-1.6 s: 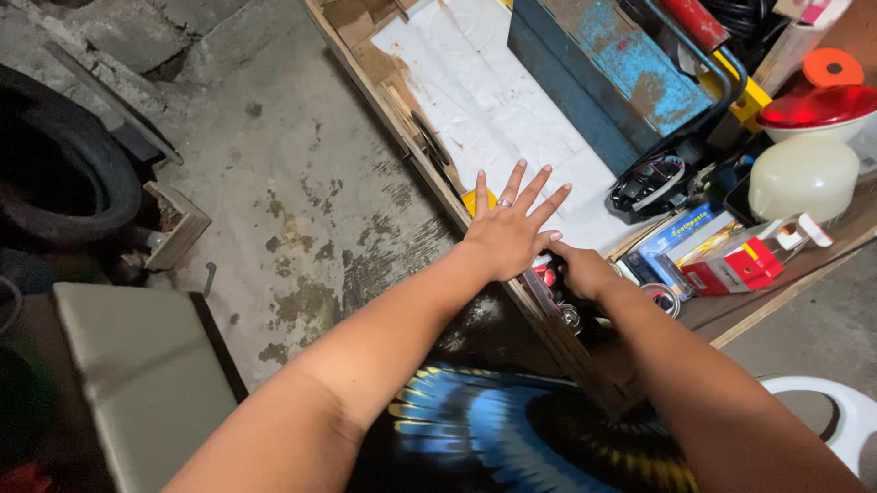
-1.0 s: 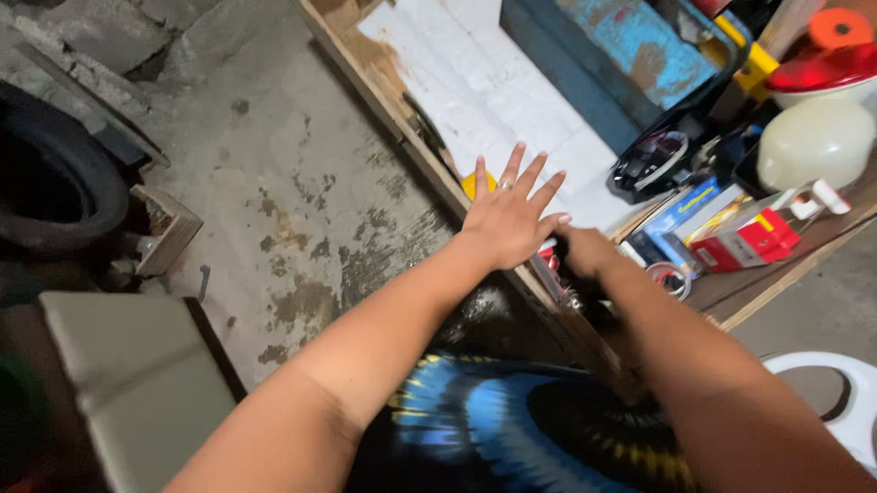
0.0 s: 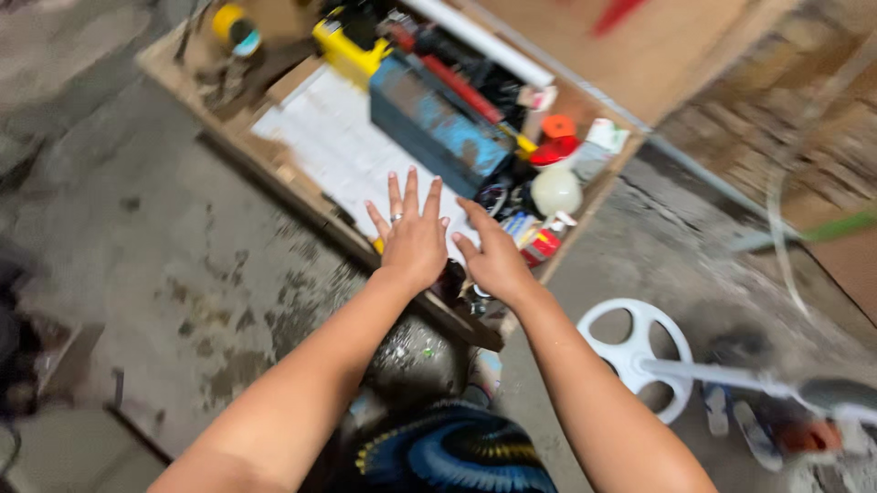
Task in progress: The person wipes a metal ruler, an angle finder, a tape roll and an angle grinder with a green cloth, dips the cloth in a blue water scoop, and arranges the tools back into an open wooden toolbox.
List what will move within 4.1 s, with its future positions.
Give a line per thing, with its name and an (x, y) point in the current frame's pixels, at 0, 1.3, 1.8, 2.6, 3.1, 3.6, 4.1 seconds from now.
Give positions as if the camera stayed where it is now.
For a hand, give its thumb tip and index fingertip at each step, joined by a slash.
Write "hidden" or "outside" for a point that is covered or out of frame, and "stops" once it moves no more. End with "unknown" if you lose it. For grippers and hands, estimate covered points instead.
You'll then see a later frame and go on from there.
left hand: (446, 222)/(435, 180) outside unknown
right hand: (455, 239)/(462, 203) outside/(62, 492) unknown

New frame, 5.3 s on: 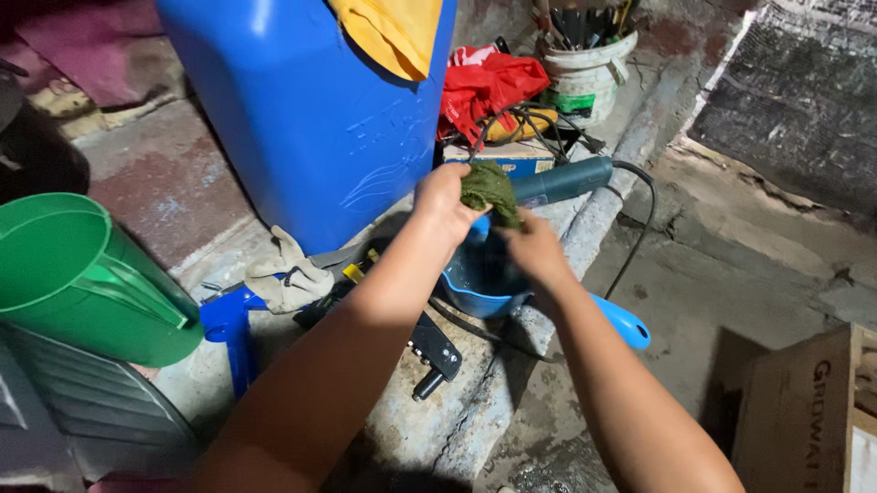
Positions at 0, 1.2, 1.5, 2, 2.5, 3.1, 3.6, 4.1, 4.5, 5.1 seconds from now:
green cloth: (489, 192) (484, 208) (488, 211) (493, 198) (499, 210) (501, 203) (503, 194) (551, 209) (598, 224) (692, 253)
left hand: (466, 163)/(476, 162) (487, 184)/(467, 191) (470, 186)/(486, 193) (523, 176)/(502, 187) (492, 190)/(511, 182) (503, 194)/(517, 199) (532, 207)/(539, 216) (520, 206)/(521, 219) (520, 207)/(521, 205) (658, 205)/(668, 206)
right hand: (499, 230)/(500, 211) (507, 196)/(492, 208) (507, 174)/(504, 197) (525, 163)/(498, 182) (511, 152)/(505, 172) (460, 195)/(480, 214) (445, 280)/(447, 267) (439, 267)/(439, 259) (420, 255)/(408, 242) (699, 264)/(716, 228)

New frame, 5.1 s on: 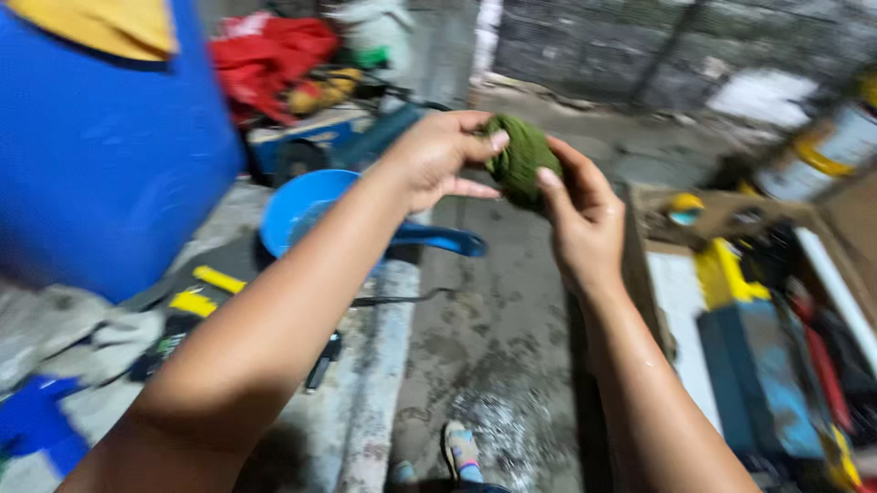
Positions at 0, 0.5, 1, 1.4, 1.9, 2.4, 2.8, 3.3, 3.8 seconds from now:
green cloth: (522, 160) (706, 336) outside outside outside hidden hidden hidden outside
left hand: (501, 131)/(512, 131) (678, 250)/(685, 242) outside outside unknown
right hand: (542, 172)/(548, 139) (815, 356)/(801, 346) outside outside outside unknown

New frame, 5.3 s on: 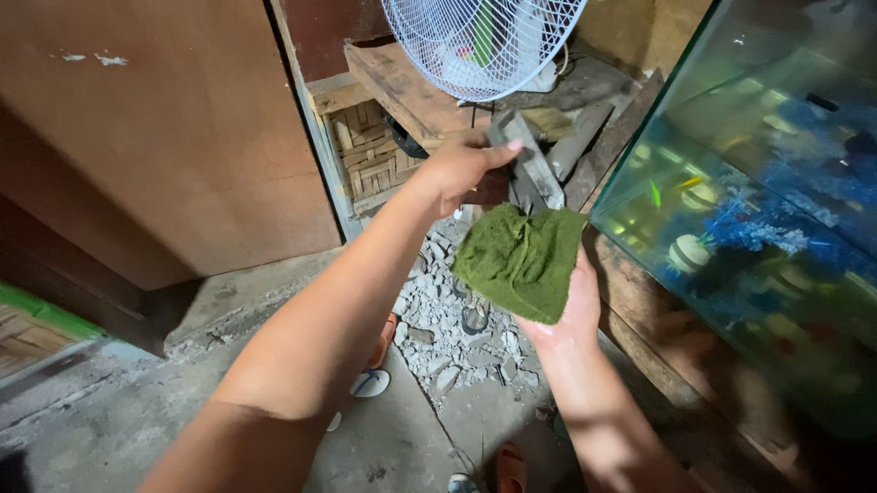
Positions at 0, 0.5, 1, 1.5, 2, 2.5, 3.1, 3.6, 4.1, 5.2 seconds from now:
green cloth: (521, 259) (535, 212) (520, 210) (509, 208) (493, 208) (512, 200) (556, 143) (493, 60) (463, 172) (410, 216)
silver L-shaped metal ruler: hidden hidden (497, 162) (496, 163) (516, 54) (522, 27) (481, 10) (651, 32) (533, 197) (240, 176)
rusty angle finder with grey handle: (530, 160) (565, 130) stops
left hand: (521, 143)/(519, 148) (504, 166)/(514, 145) (467, 194)/(485, 145) (453, 193)/(493, 140) (491, 96)/(492, 89) (471, 82)/(475, 81) (424, 68)/(452, 104) (435, 118)/(444, 112) (395, 215)/(425, 226) (357, 287)/(328, 268)
right hand: (572, 224)/(548, 212) (578, 194)/(541, 168) (569, 198)/(543, 168) (561, 199)/(527, 167) (541, 191)/(514, 165) (546, 178)/(532, 157) (603, 119)/(551, 103) (434, 100)/(432, 116) (459, 86)/(464, 121) (401, 129)/(377, 139)

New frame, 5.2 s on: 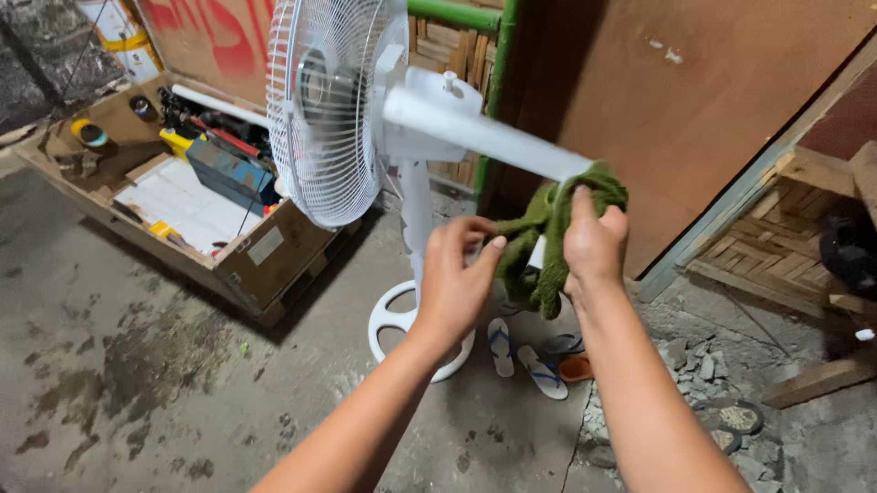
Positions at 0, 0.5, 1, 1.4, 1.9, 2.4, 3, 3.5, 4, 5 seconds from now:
green cloth: (555, 233) (542, 262) (505, 290) (550, 259) (562, 257) (708, 274) (728, 306) (706, 296) (569, 378) (560, 236)
silver L-shaped metal ruler: (500, 142) (469, 177) (417, 157) (405, 162) (565, 198) (547, 293) (552, 303) (577, 285) (553, 274) (512, 257)
rusty angle finder with grey handle: (688, 209) (688, 209) (688, 209) (688, 209) (688, 209) (688, 209) (839, 317) (828, 271) (672, 267) (611, 265)
left hand: (500, 243)/(489, 230) (517, 197)/(520, 199) (465, 165)/(486, 193) (453, 177)/(457, 217) (539, 349)/(538, 345) (567, 306)/(582, 342) (570, 333)/(577, 317) (617, 286)/(612, 305) (643, 321)/(634, 302) (538, 265)/(551, 268)
right hand: (584, 183)/(565, 182) (553, 210)/(574, 218) (499, 252)/(492, 246) (567, 243)/(556, 243) (585, 184)/(585, 224) (790, 255)/(754, 235) (812, 287)/(780, 268) (751, 275)/(753, 290) (592, 329)/(604, 315) (550, 222)/(558, 243)

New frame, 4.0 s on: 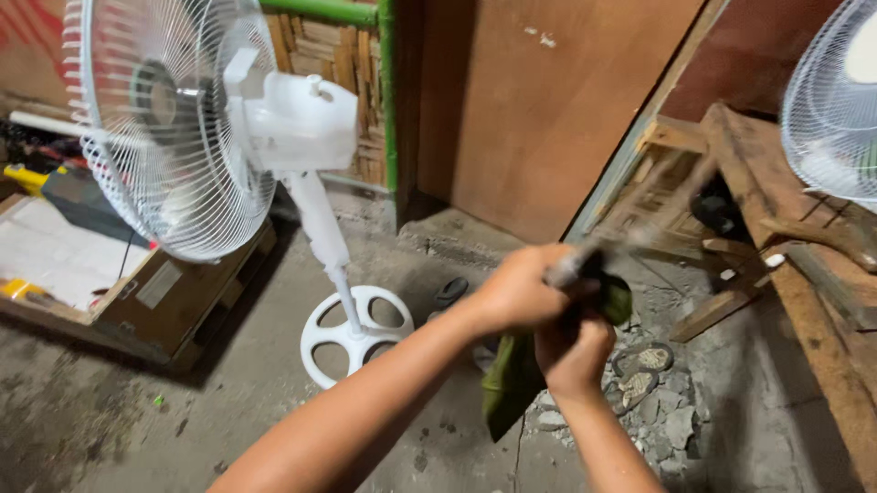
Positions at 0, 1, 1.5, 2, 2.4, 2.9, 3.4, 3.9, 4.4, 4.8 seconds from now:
green cloth: (528, 359) (501, 213) (477, 283) (517, 273) (529, 243) (507, 347) (588, 250) (513, 285) (573, 208) (572, 210)
silver L-shaped metal ruler: (498, 255) (456, 239) (420, 213) (444, 220) (462, 281) (487, 284) (481, 287) (483, 248) (484, 280) (465, 314)
rusty angle finder with grey handle: (603, 253) (549, 246) (455, 208) (491, 235) (510, 261) (518, 197) (548, 205) (560, 189) (567, 166) (548, 292)
left hand: (592, 293)/(584, 272) (484, 245)/(498, 246) (441, 231)/(455, 227) (477, 245)/(481, 234) (502, 275)/(494, 270) (524, 247)/(524, 282) (518, 254)/(545, 265) (502, 240)/(525, 252) (523, 295)/(524, 322) (485, 345)/(490, 367)
right hand: (545, 305)/(556, 289) (488, 199)/(501, 219) (510, 296)/(500, 287) (500, 227)/(475, 233) (504, 251)/(514, 258) (521, 235)/(510, 261) (575, 249)/(582, 267) (516, 296)/(515, 290) (564, 219)/(573, 204) (563, 167)/(573, 172)

